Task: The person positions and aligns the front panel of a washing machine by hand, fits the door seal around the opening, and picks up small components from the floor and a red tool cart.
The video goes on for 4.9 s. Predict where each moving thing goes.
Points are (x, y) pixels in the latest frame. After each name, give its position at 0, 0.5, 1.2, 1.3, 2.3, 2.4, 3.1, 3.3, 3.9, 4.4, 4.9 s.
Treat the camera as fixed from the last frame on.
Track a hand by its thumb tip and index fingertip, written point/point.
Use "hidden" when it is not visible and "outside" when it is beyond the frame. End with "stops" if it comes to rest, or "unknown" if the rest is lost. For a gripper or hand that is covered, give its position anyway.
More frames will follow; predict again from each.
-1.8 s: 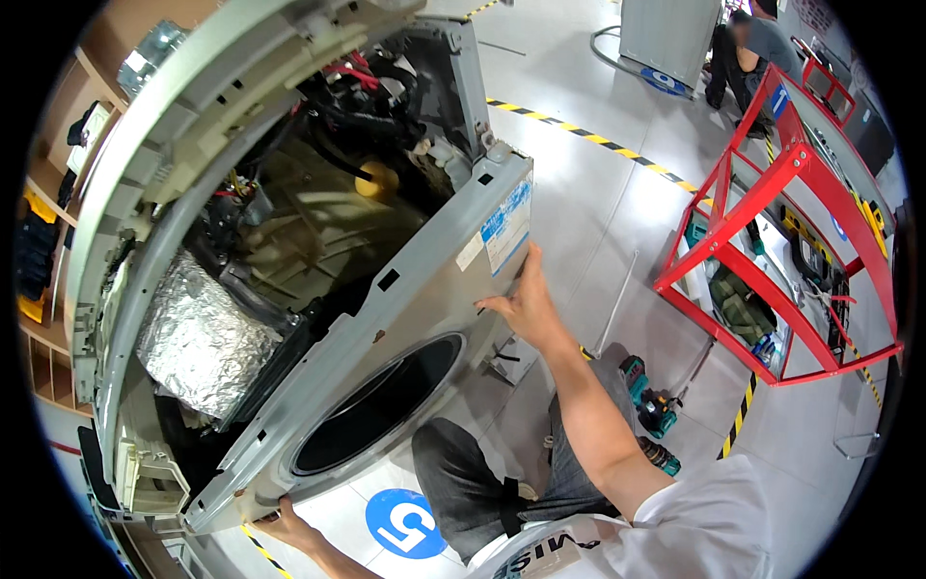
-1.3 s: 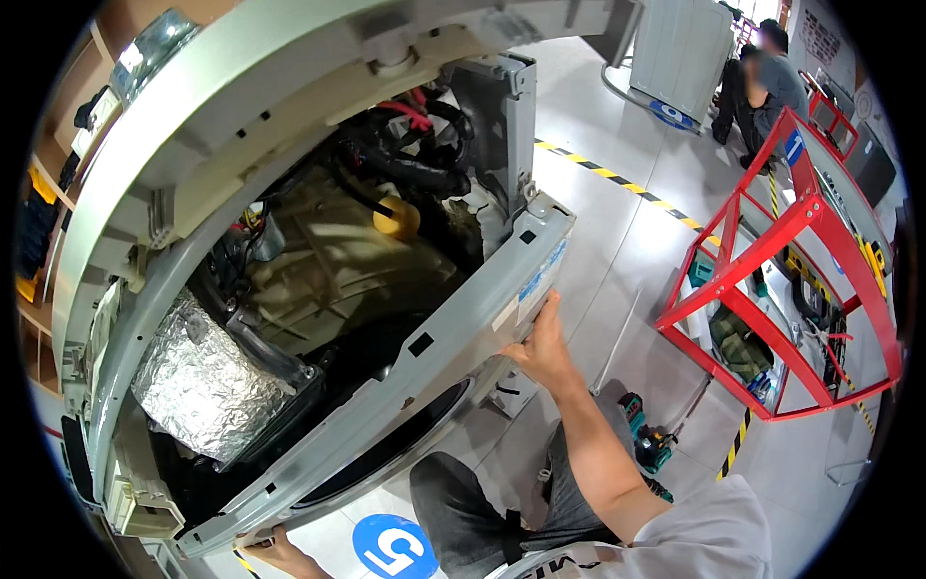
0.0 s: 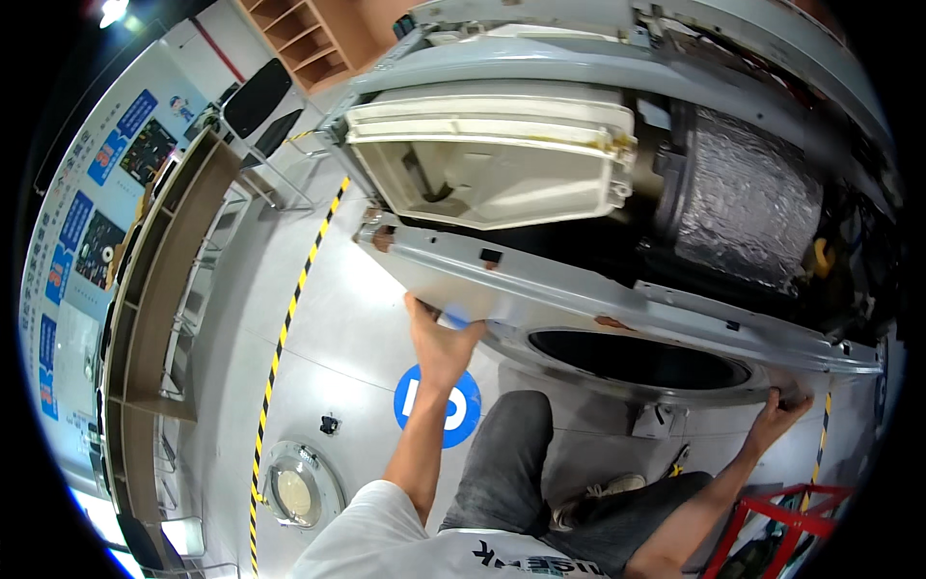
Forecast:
grey washing machine front panel: (608, 324) (673, 335) (679, 339) (679, 341) (595, 338) (593, 321) (592, 306) (594, 306) (606, 308) (680, 325) (671, 313)
left hand: (481, 317)/(441, 290) (443, 317)/(408, 281) (428, 306)/(400, 273) (428, 307)/(400, 275) (474, 326)/(435, 302) (481, 322)/(436, 291) (483, 320)/(441, 293) (484, 318)/(441, 290) (494, 324)/(447, 291) (445, 312)/(413, 286) (428, 306)/(399, 282)
right hand: (775, 387)/(808, 385) (748, 379)/(795, 374) (740, 378)/(796, 373) (739, 379)/(795, 374) (781, 383)/(813, 384) (780, 382)/(814, 380) (782, 375)/(811, 372) (784, 374)/(811, 370) (792, 377)/(817, 374) (753, 373)/(799, 366) (741, 368)/(794, 361)

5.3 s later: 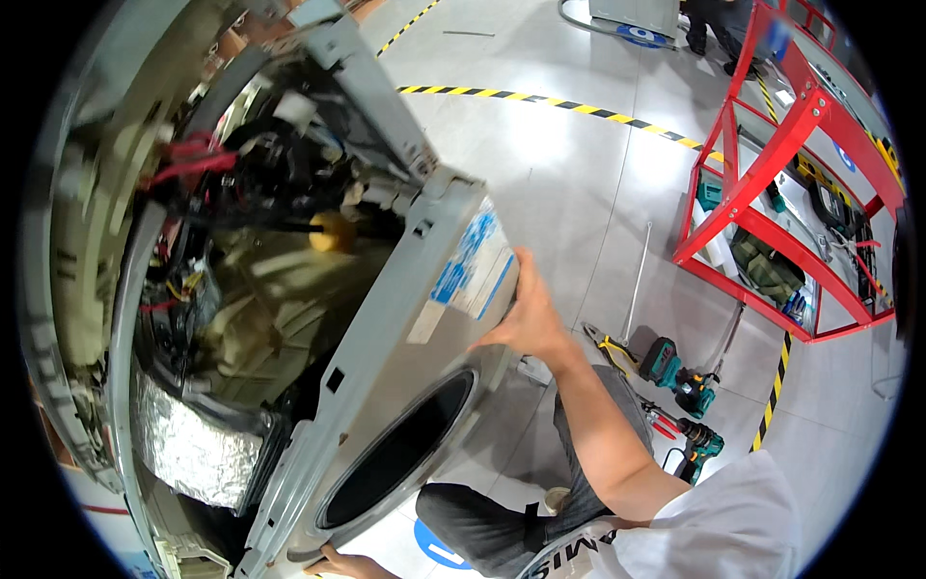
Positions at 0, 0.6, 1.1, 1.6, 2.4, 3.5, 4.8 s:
grey washing machine front panel: (388, 376) (367, 396) (377, 351) (413, 422) (493, 433) (512, 434) (372, 394)
left hand: (326, 544)/(304, 552) (300, 566)/(293, 538) (300, 533)/(294, 518) (290, 521)/(285, 511) (311, 550)/(305, 544) (320, 556)/(313, 550) (302, 539)/(297, 525)
right hand: (465, 339)/(500, 248) (541, 228)/(515, 225) (532, 255)/(516, 258) (536, 342)/(535, 345) (552, 301)/(541, 301) (548, 302)/(523, 308) (538, 242)/(525, 216)

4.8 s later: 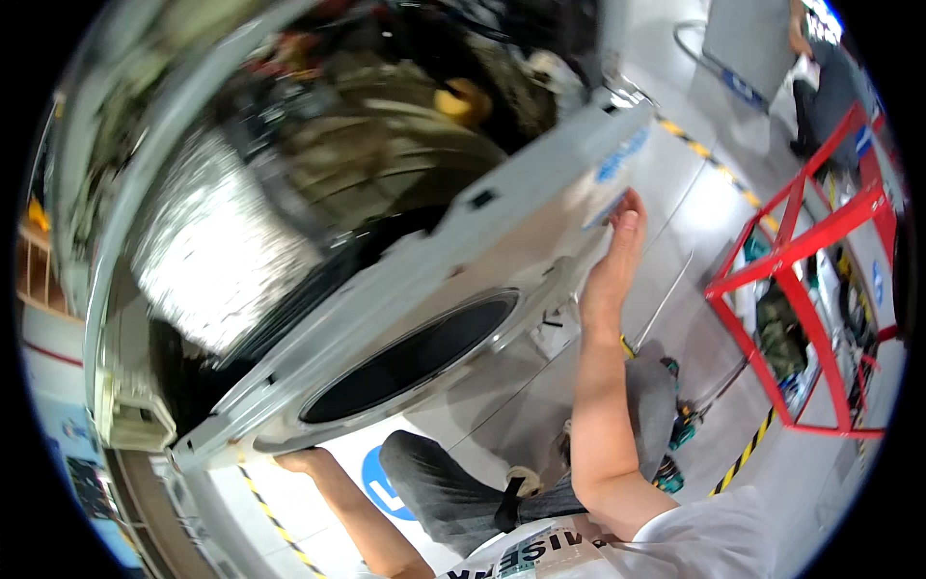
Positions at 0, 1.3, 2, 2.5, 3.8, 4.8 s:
grey washing machine front panel: (412, 304) (476, 181) (500, 120) hidden (506, 95) (496, 306)
left hand: (262, 441)/(261, 424) (447, 503)/(436, 518) (478, 525)/(476, 549) (472, 519)/(470, 544) (467, 514)/(464, 539) (358, 426)/(344, 419)
right hand: (636, 213)/(624, 189) (618, 127)/(618, 105) (590, 135)/(588, 98) unknown

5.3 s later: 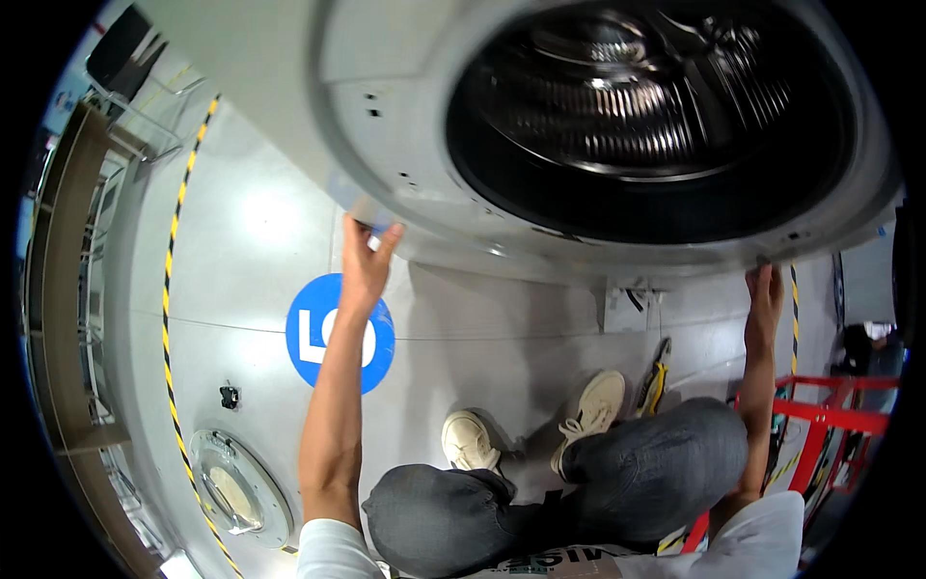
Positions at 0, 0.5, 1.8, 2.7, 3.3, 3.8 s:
grey washing machine front panel: (535, 239) (580, 85) (585, 143) stops
small metal screw: (311, 490) (311, 490) (311, 490) (285, 269) hidden hidden
left hand: (397, 224)/(375, 199) (388, 207)/(361, 177) (308, 490)/(305, 496) (276, 277)/(281, 273) unknown
right hand: (766, 266)/(766, 251) (653, 338)/(646, 331) (516, 355)/(502, 339) (494, 381)/(476, 351) (482, 374)/(484, 341) (548, 383)/(557, 349)

